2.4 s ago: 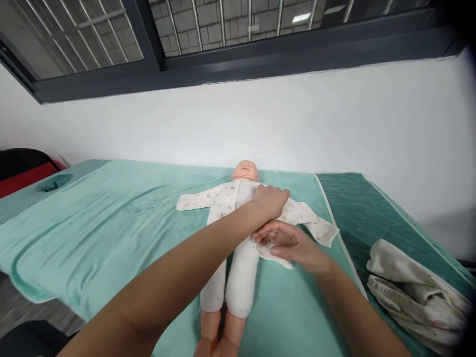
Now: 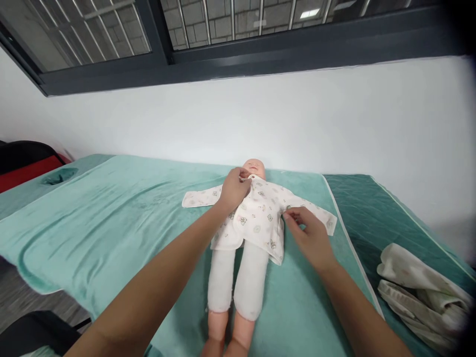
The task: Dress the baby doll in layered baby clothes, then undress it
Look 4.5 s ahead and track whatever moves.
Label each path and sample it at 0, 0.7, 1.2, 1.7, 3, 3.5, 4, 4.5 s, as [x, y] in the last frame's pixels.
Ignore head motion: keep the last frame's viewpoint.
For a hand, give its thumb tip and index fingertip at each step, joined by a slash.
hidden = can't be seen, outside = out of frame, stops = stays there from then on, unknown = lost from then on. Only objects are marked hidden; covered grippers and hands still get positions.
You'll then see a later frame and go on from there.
white printed baby shirt: [254, 210] [251, 211] [253, 210] [250, 211] [238, 215] [239, 216] [246, 215] [247, 215]
left hand: [248, 180]/[248, 175] [203, 214]/[205, 202] [204, 215]/[210, 205] [203, 216]/[207, 204] [202, 218]/[212, 216] [202, 218]/[212, 216] [207, 226]/[216, 222] [217, 249]/[222, 240]
right hand: [286, 217]/[284, 219] [327, 218]/[333, 217] [326, 217]/[330, 204] [311, 219]/[313, 208] [255, 242]/[248, 234] [262, 258]/[255, 246] [275, 256]/[280, 246] [276, 256]/[280, 248]

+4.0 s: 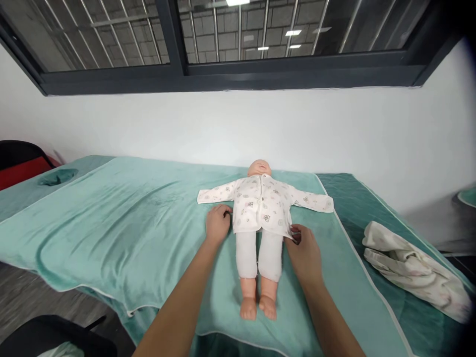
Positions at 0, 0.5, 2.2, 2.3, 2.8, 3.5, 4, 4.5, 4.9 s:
baby doll: [260, 218] [260, 218] [260, 218] [262, 217] [262, 210] [259, 201] stops
white printed baby shirt: [261, 202] [262, 202] [262, 203] [263, 203] [263, 196] [260, 189] stops
left hand: [225, 215]/[232, 212] [237, 233]/[240, 226] [235, 208]/[235, 207] [236, 200]/[240, 203] [241, 190]/[242, 191] [237, 183]/[239, 180] [202, 187]/[195, 184] [225, 206]/[225, 199] [236, 223]/[237, 211]
right hand: [288, 234]/[290, 226] [288, 235]/[289, 229] [302, 212]/[297, 210] [297, 205]/[289, 203] [286, 193]/[277, 194] [294, 182]/[283, 181] [330, 198]/[331, 193] [293, 226]/[300, 212] [308, 258]/[307, 243]

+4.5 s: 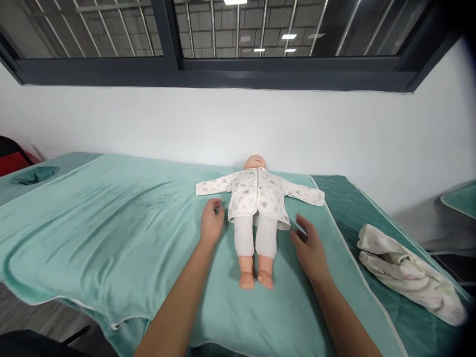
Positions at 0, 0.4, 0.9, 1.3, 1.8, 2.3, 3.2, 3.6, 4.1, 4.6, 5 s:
white printed baby pants: [405, 270] [405, 270] [382, 248] [325, 295] [243, 256] [245, 258] [248, 272] [256, 260] [265, 256] [256, 257] [264, 248]
left hand: [221, 209]/[221, 202] [232, 227]/[233, 215] [236, 264]/[244, 254] [299, 298]/[292, 250] unknown
right hand: [291, 231]/[298, 215] [307, 264]/[306, 249] [390, 272]/[385, 271] [324, 276]/[318, 266] unknown

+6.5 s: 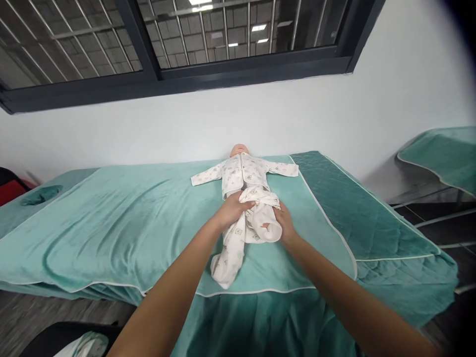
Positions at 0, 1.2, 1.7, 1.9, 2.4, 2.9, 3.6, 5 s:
white printed baby pants: [248, 223] [234, 205] [238, 206] [238, 208] [238, 211] [241, 207] [244, 201] [247, 200]
left hand: [258, 202]/[259, 194] [232, 188]/[230, 183] [241, 189]/[239, 185] [234, 185]/[234, 186] [231, 188]/[231, 189] [235, 186]/[233, 186] [233, 175]/[234, 183] [242, 186]/[243, 185]
right hand: [267, 204]/[266, 197] [238, 195]/[241, 192] [238, 174]/[239, 177] [233, 184]/[235, 185] [235, 189]/[229, 185] [236, 185]/[231, 186] [245, 183]/[236, 181] [242, 184]/[235, 182]

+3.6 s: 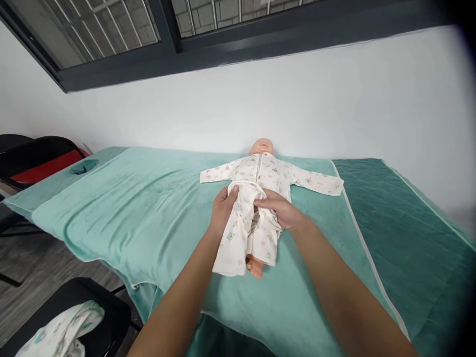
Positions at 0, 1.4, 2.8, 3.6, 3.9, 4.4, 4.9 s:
white printed baby pants: [248, 226] [252, 227] [248, 266] [243, 256] [240, 249] [239, 235] [246, 234]
left hand: [240, 186]/[240, 195] [246, 207]/[251, 202] [230, 275]/[231, 264] [224, 250]/[229, 252] [224, 234]/[223, 234] [233, 217]/[227, 209] [227, 209]/[227, 204]
right hand: [252, 202]/[243, 194] [248, 204]/[241, 195] [244, 237]/[242, 237] [242, 235]/[239, 235] [245, 232]/[241, 232] [245, 231]/[234, 217] [250, 220]/[244, 212]

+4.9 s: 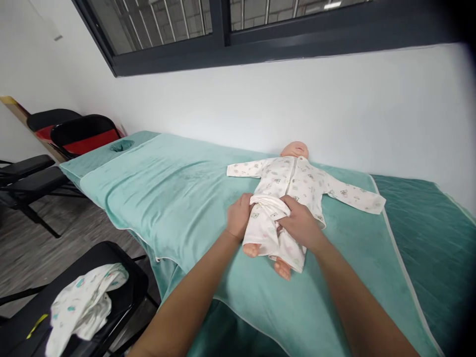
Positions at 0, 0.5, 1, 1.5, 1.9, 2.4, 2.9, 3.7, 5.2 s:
left hand: [253, 204]/[253, 199] [255, 203]/[254, 200] [252, 204]/[253, 200] [252, 218]/[255, 209] [246, 229]/[249, 228] [249, 221]/[251, 221] [249, 194]/[250, 193] [235, 175]/[239, 183] [236, 193]/[242, 187]
right hand: [281, 218]/[275, 209] [278, 214]/[278, 207] [272, 225]/[266, 207] [273, 233]/[267, 226] [276, 229]/[277, 232] [278, 220]/[277, 223] [299, 208]/[298, 205] [300, 200]/[301, 204] [374, 238]/[384, 239]

